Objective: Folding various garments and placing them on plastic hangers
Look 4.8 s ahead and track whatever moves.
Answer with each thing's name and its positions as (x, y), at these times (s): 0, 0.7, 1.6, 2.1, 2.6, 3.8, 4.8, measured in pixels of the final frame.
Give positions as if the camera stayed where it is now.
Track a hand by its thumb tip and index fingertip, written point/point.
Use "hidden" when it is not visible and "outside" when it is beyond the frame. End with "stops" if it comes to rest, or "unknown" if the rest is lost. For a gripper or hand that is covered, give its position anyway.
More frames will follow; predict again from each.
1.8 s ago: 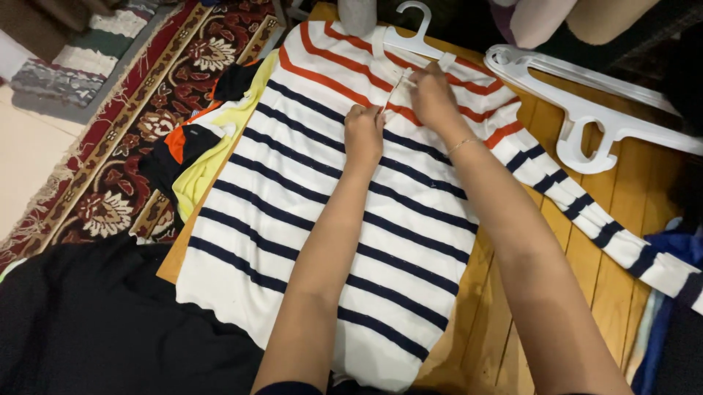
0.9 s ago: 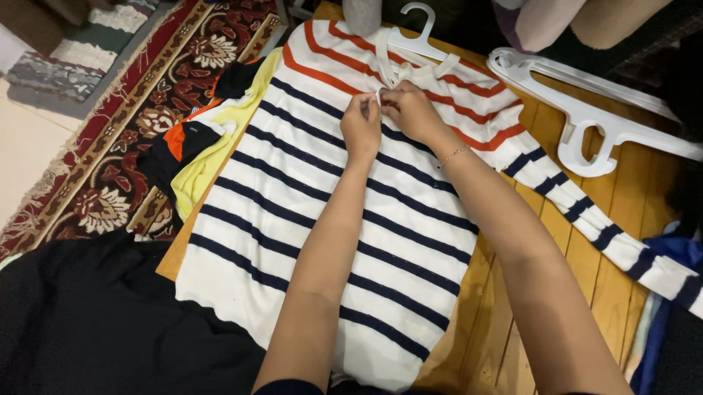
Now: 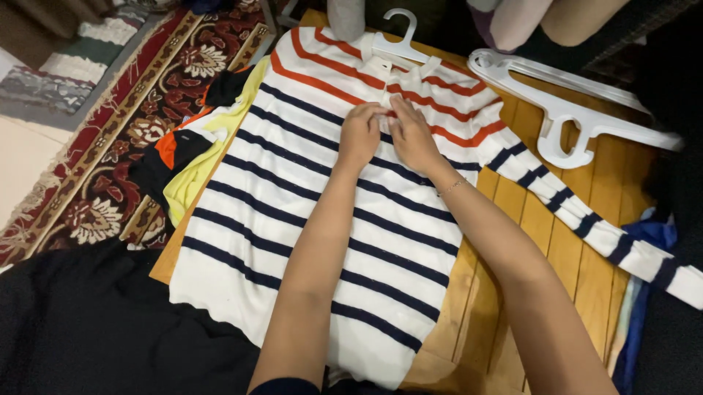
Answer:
white cardigan with navy and red stripes: (330, 197) (326, 188) (317, 191) (323, 194) (318, 191) (321, 195) (326, 203)
left hand: (373, 117)/(387, 110) (442, 177)/(440, 149) (636, 252)/(656, 242) (681, 291)/outside (634, 267)/(650, 270) (262, 117)/(290, 79) (299, 151)/(280, 118)
right hand: (390, 123)/(390, 98) (563, 196)/(560, 186) (663, 262)/(665, 252) (698, 285)/(695, 270) outside (411, 189)/(417, 163) (434, 126)/(438, 126)

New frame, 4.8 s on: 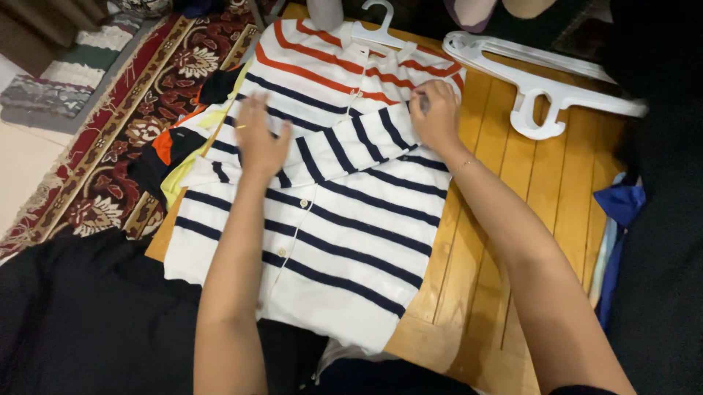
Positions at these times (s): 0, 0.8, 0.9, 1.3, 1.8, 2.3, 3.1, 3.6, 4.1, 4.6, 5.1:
white cardigan with navy and red stripes: (319, 184) (322, 186) (321, 184) (322, 176) (321, 171) (319, 166) (290, 144) stops
black top with striped neck label: (665, 252) (665, 252) (665, 252) (665, 252) (665, 252) (665, 252) (665, 252) (665, 252) outside outside outside
left hand: (287, 125)/(267, 93) (320, 116)/(306, 96) (317, 118)/(305, 101) (296, 111)/(299, 101) (222, 204)/(197, 186) (283, 202)/(271, 173) (596, 219)/(623, 198) outside outside outside outside
right hand: (413, 96)/(416, 96) (397, 71)/(389, 56) (396, 71)/(391, 55) (378, 101)/(376, 86) (317, 237)/(309, 195) (334, 267)/(317, 232) (643, 185)/(651, 166) outside outside outside outside

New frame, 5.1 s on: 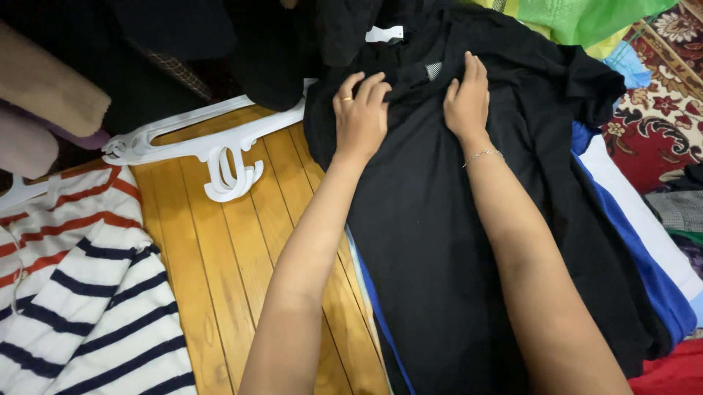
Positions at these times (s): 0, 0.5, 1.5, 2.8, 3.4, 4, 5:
black top with striped neck label: (461, 197) (462, 202) (461, 204) (374, 341) outside outside outside
left hand: (383, 104)/(389, 90) (403, 112)/(411, 102) (389, 121)/(407, 83) (240, 308)/(241, 287) (109, 320)/(113, 307) (97, 330)/(114, 314) (71, 336)/(56, 297)
right hand: (456, 81)/(468, 52) (466, 71)/(470, 51) (454, 88)/(464, 65) (370, 211)/(365, 197) (238, 288)/(235, 262) (253, 348)/(253, 291) (239, 302)/(240, 271)

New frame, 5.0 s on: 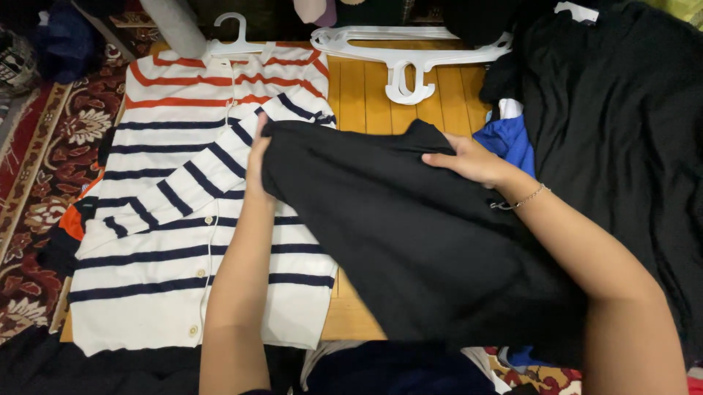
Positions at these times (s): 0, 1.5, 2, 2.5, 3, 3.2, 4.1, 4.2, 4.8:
black top with striped neck label: (412, 225) (410, 208) (398, 208) (401, 210) (404, 175) (407, 143) (396, 206) (396, 206) (393, 211)
left hand: (290, 139)/(287, 109) (268, 141)/(289, 141) (261, 165)/(258, 146) (261, 161)/(259, 155) (272, 131)/(275, 129) (250, 112)/(245, 102) (298, 185)/(298, 197) (310, 167)/(309, 175) (368, 180)/(352, 147)
right hand: (423, 158)/(422, 141) (535, 96)/(536, 95) (537, 126)/(536, 117) (558, 126)/(558, 118) (595, 102)/(602, 100) (637, 93)/(639, 94) (515, 207)/(523, 219) (505, 187)/(501, 189) (441, 214)/(450, 177)

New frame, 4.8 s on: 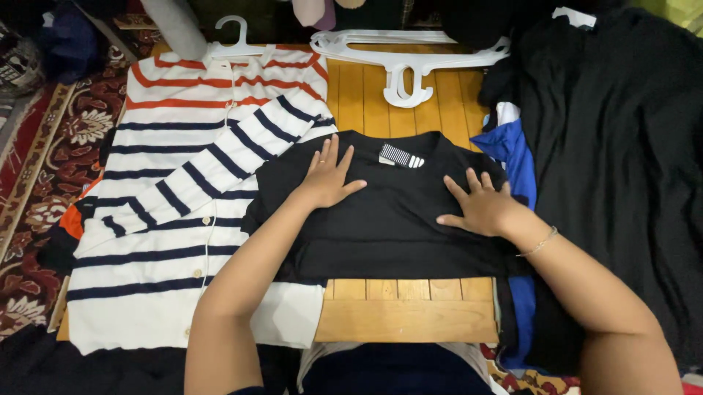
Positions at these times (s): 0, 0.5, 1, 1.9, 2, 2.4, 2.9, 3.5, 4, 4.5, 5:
white plastic hanger: (410, 58) (410, 58) (407, 60) (367, 89) (372, 81) (377, 69) (389, 76) (407, 80) (413, 83) (454, 113) (470, 122)
left hand: (366, 182)/(350, 150) (383, 105)/(385, 95) (368, 114)/(375, 102) (340, 96)/(329, 74) (336, 93)/(333, 75) (340, 97)/(350, 85) (348, 97)/(358, 87) (364, 104)/(374, 95) (379, 107)/(386, 99) (355, 150)/(343, 151) (351, 151)/(343, 135)
right hand: (438, 218)/(448, 181) (406, 103)/(416, 103) (407, 107)/(403, 108) (429, 91)/(442, 60) (423, 95)/(441, 60) (413, 112)/(417, 76) (406, 122)/(427, 70) (422, 116)/(444, 53) (431, 121)/(447, 62) (472, 147)/(486, 99) (492, 159)/(505, 108)

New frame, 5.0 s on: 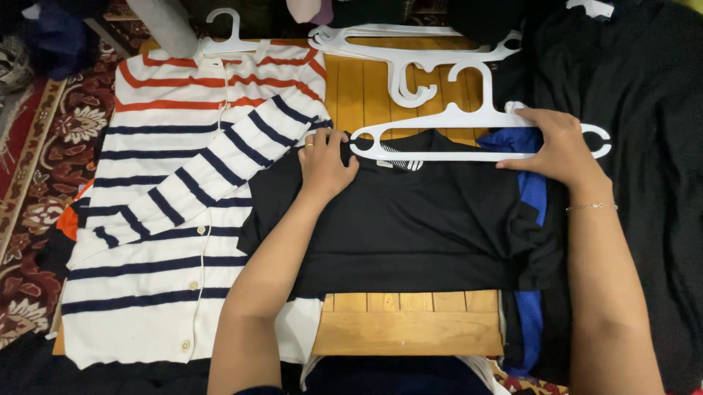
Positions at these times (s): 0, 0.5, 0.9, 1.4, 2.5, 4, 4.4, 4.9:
black top with striped neck label: (401, 222) (401, 221) (399, 221) (396, 224) (391, 230) (386, 224) stops
white plastic hanger: (480, 128) (472, 131) (455, 132) (425, 139) (381, 157) (360, 136) stops
left hand: (353, 158)/(344, 142) (339, 157)/(339, 136) (345, 148)/(346, 129) (359, 149)/(361, 127) (378, 149)/(378, 128) (330, 127)/(321, 117) (322, 124)/(321, 119) (328, 131)/(321, 126)
right hand: (503, 168)/(517, 114) (495, 169)/(508, 117) (475, 170)/(491, 120) (442, 178)/(458, 130) (394, 195)/(407, 152) (431, 179)/(434, 182) (430, 179)/(427, 177) (458, 163)/(467, 155)

